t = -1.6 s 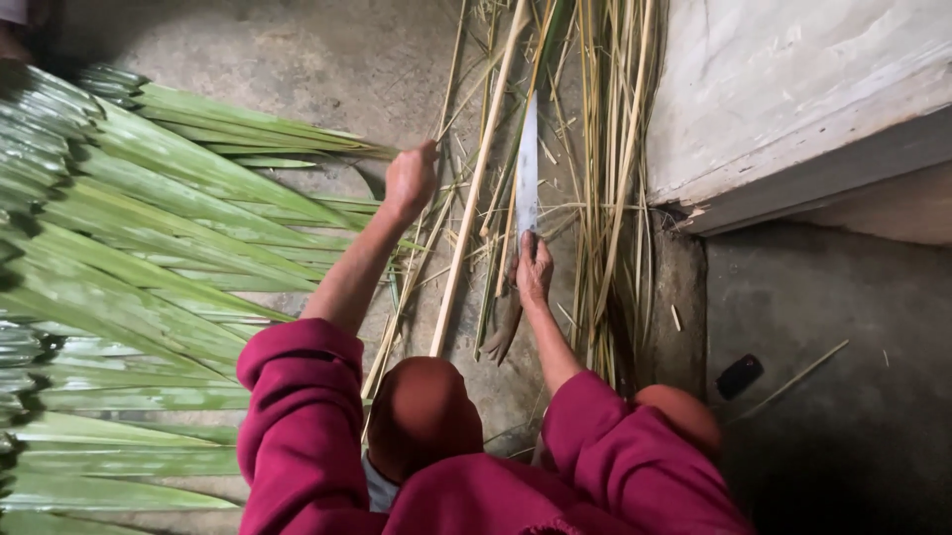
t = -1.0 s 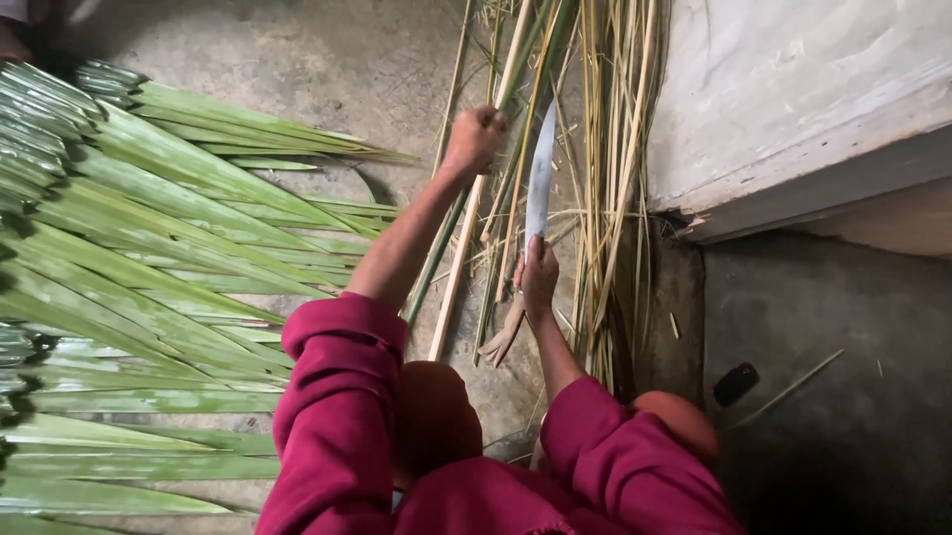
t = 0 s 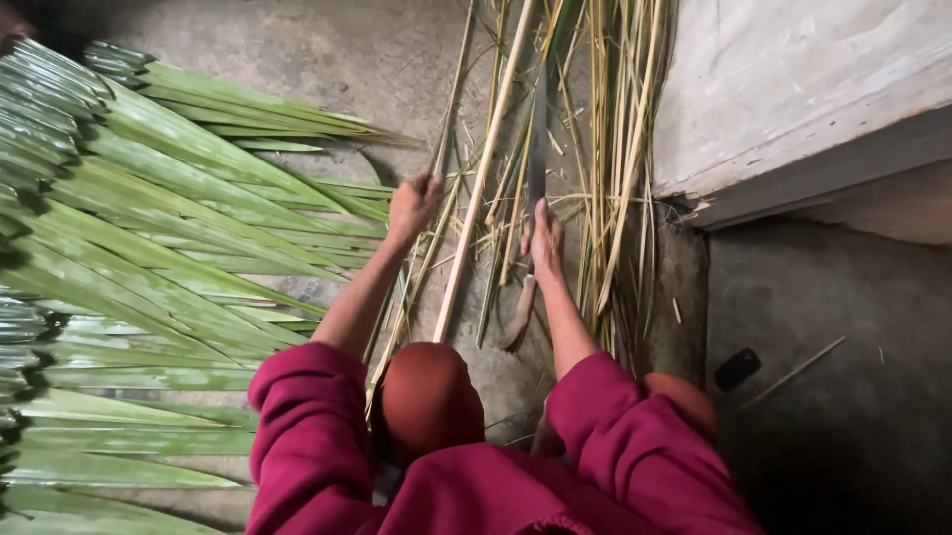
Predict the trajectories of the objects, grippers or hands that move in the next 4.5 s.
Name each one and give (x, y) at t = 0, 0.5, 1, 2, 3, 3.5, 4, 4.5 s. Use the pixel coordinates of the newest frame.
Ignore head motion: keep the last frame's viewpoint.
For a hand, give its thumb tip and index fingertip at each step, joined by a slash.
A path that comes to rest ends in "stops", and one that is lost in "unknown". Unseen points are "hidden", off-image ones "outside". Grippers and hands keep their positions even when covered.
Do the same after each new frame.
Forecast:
machete with wooden handle: (537, 201) (546, 137) (580, 101) (569, 170) (586, 71) (596, 71) stops
long green bamboo strip: (433, 178) (453, 164) (494, 176) (404, 158) (496, 222) stops
left hand: (444, 186)/(441, 200) (464, 134)/(469, 138) (497, 159)/(508, 171) (424, 90)/(437, 96) (532, 131)/(527, 175) (534, 138)/(526, 179) (539, 139)/(531, 180) (542, 142)/(532, 183)
right hand: (544, 199)/(530, 222) (545, 140)/(541, 163) (578, 86)/(571, 107) (541, 181)/(563, 170) (536, 79)/(570, 84) (552, 88)/(583, 94) (559, 87)/(586, 98) (561, 87)/(592, 103)

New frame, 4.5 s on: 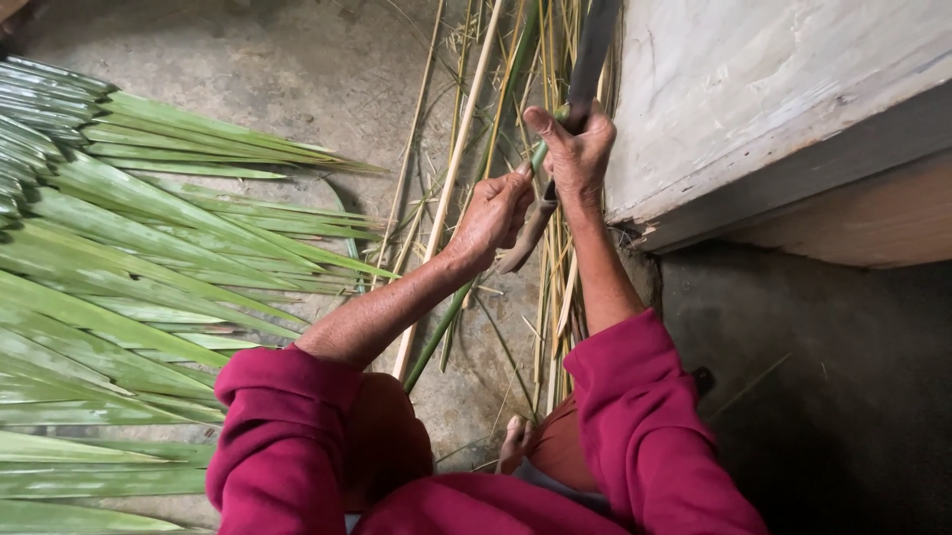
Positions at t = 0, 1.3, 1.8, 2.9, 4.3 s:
machete with wooden handle: (577, 107) (580, 109) (558, 104) (543, 108) (542, 111)
left hand: (524, 167)/(514, 207) (528, 174)/(513, 212) (515, 170)/(515, 209) (505, 172)/(511, 198) (493, 205)/(494, 230)
right hand: (541, 117)/(569, 132) (551, 115)/(566, 137) (512, 147)/(540, 110) (553, 114)/(522, 147) (559, 114)/(538, 147)

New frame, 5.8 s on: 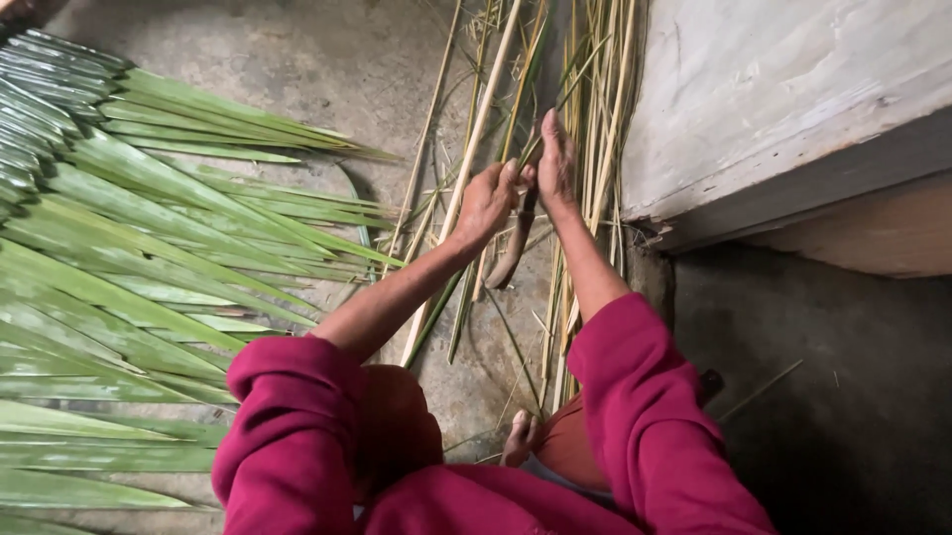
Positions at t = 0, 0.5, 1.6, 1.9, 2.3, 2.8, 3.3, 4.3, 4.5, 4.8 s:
machete with wooden handle: (544, 119) (553, 113) (553, 104) (554, 109) (544, 112) (516, 122) (545, 107) (538, 114) (528, 117) (516, 117)
long green bamboo strip: (494, 205) (505, 197) (493, 201) (502, 191) (497, 189) (484, 187) (492, 202) (498, 190) (497, 185) (489, 181)
left hand: (513, 169)/(521, 191) (500, 190)/(507, 213) (486, 205)/(497, 218) (491, 194)/(501, 207) (489, 188)/(492, 206) (487, 171)/(488, 190) (491, 207)/(495, 216) (492, 191)/(498, 209) (491, 179)/(500, 195) (492, 160)/(503, 176)
right hand: (555, 111)/(534, 130) (510, 124)/(542, 121) (552, 102)/(545, 116) (515, 121)/(544, 118) (514, 127)/(531, 121) (486, 145)/(499, 117) (544, 110)/(536, 122) (533, 121)/(529, 133) (527, 119)/(523, 132) (509, 125)/(506, 133)

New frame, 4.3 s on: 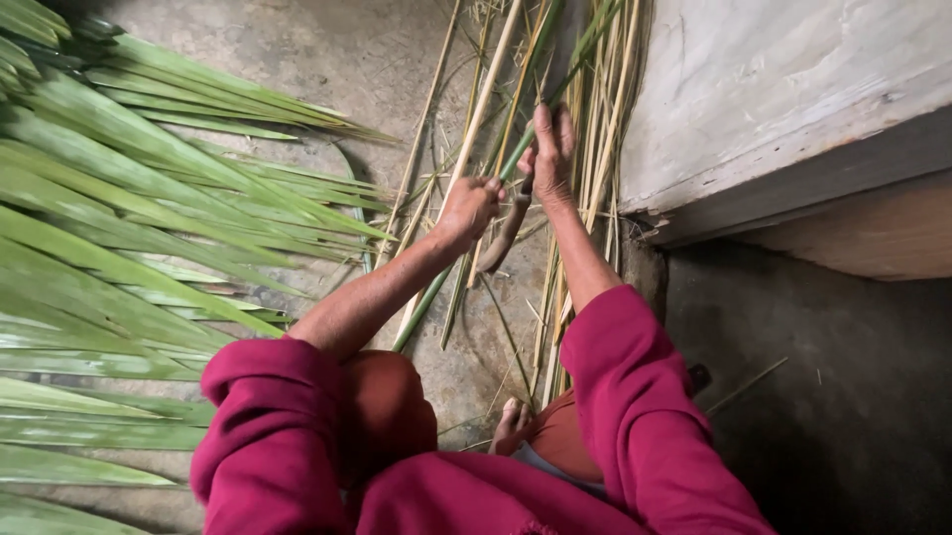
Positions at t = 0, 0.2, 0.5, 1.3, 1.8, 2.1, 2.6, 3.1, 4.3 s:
machete with wooden handle: (546, 101) (535, 104) (523, 103) (541, 103) (529, 102) (506, 123) (523, 118) (521, 123) (502, 128)
long green bamboo strip: (500, 178) (499, 173) (492, 168) (481, 193) (475, 181) (472, 179) (479, 188) (480, 186) (470, 185)
left hand: (494, 180)/(500, 198) (493, 167)/(502, 184) (495, 147)/(506, 164) (471, 199)/(476, 223) (476, 175)/(478, 203) (479, 170)/(484, 194) (468, 187)/(471, 210) (470, 184)/(472, 207) (475, 168)/(477, 188)
right hand: (541, 108)/(535, 121) (534, 106)/(529, 120) (516, 110)/(512, 120) (540, 104)/(536, 120) (529, 109)/(520, 115) (503, 128)/(499, 146) (506, 125)/(513, 125) (502, 133)/(512, 123) (490, 137)/(490, 136)

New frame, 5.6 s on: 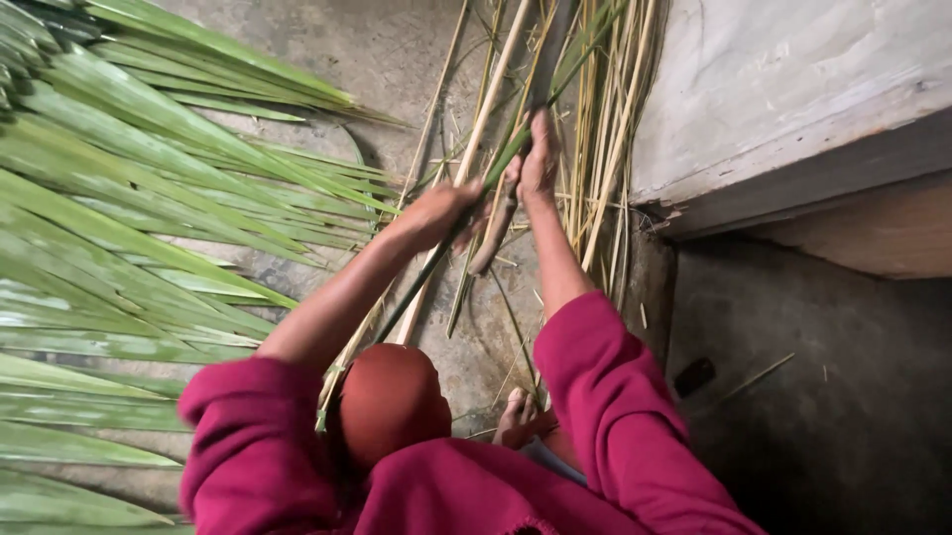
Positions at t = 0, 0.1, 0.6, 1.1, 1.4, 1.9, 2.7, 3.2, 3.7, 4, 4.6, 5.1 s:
machete with wooden handle: (535, 101) (541, 99) (533, 101) (519, 112) (525, 103) (524, 99) (552, 97) (543, 97) (537, 101) (525, 111) (534, 111) (539, 104)
long green bamboo strip: (479, 193) (473, 205) (478, 183) (480, 170) (483, 171) (459, 200) (497, 177) (497, 173) (494, 174) (486, 173) (492, 177) (489, 183)
left hand: (486, 182)/(485, 213) (471, 207)/(473, 227) (477, 180)/(480, 205) (490, 150)/(497, 175) (490, 155)/(497, 181) (455, 235)/(439, 248) (493, 176)/(497, 207) (492, 171)/(495, 202) (488, 173)/(490, 201) (484, 165)/(488, 194) (494, 170)/(498, 195) (484, 185)/(487, 211)
right hand: (541, 116)/(525, 126) (549, 104)/(531, 115) (533, 111)/(520, 118) (522, 116)/(511, 117) (527, 115)/(517, 121) (528, 104)/(517, 126) (524, 117)/(541, 118) (518, 113)/(530, 119) (512, 111)/(526, 121) (492, 124)/(509, 128) (508, 118)/(520, 124) (508, 110)/(530, 107)

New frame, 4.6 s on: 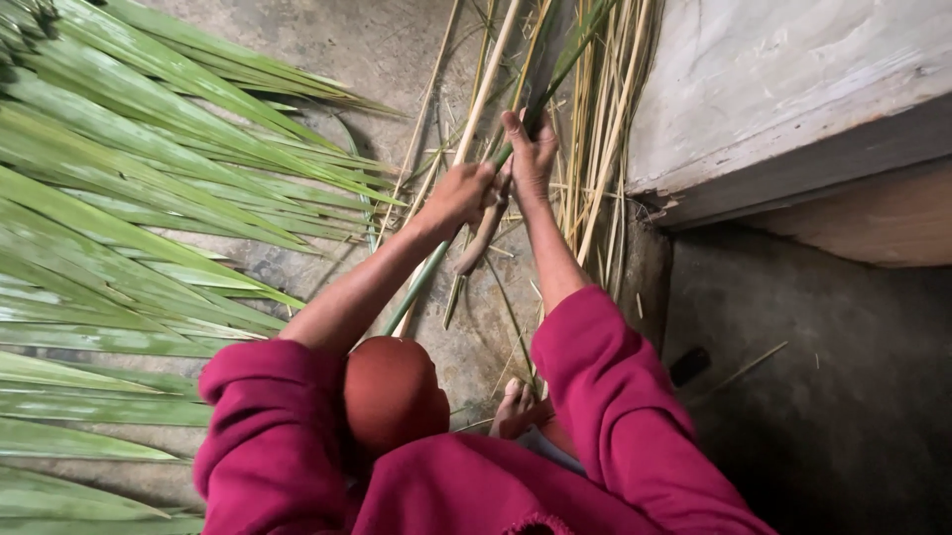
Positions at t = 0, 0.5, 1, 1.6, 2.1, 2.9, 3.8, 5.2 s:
machete with wooden handle: (531, 101) (537, 94) (542, 84) (540, 80) (550, 72) (565, 61) (593, 59) (557, 61)
long green bamboo strip: (489, 169) (486, 175) (490, 165) (489, 157) (495, 153) (508, 148) (526, 156) (514, 145)
left hand: (491, 162)/(496, 187) (480, 177)/(484, 204) (493, 157)/(491, 185) (506, 126)/(509, 153) (504, 132)/(502, 161) (505, 149)/(506, 176) (521, 155)/(526, 187) (513, 140)/(520, 175)
right hand: (505, 109)/(518, 114) (505, 100)/(527, 97) (512, 93)/(525, 96) (514, 85)/(523, 84) (517, 81)/(531, 73) (536, 71)/(544, 70) (600, 71)/(560, 88) (563, 81)/(531, 99)

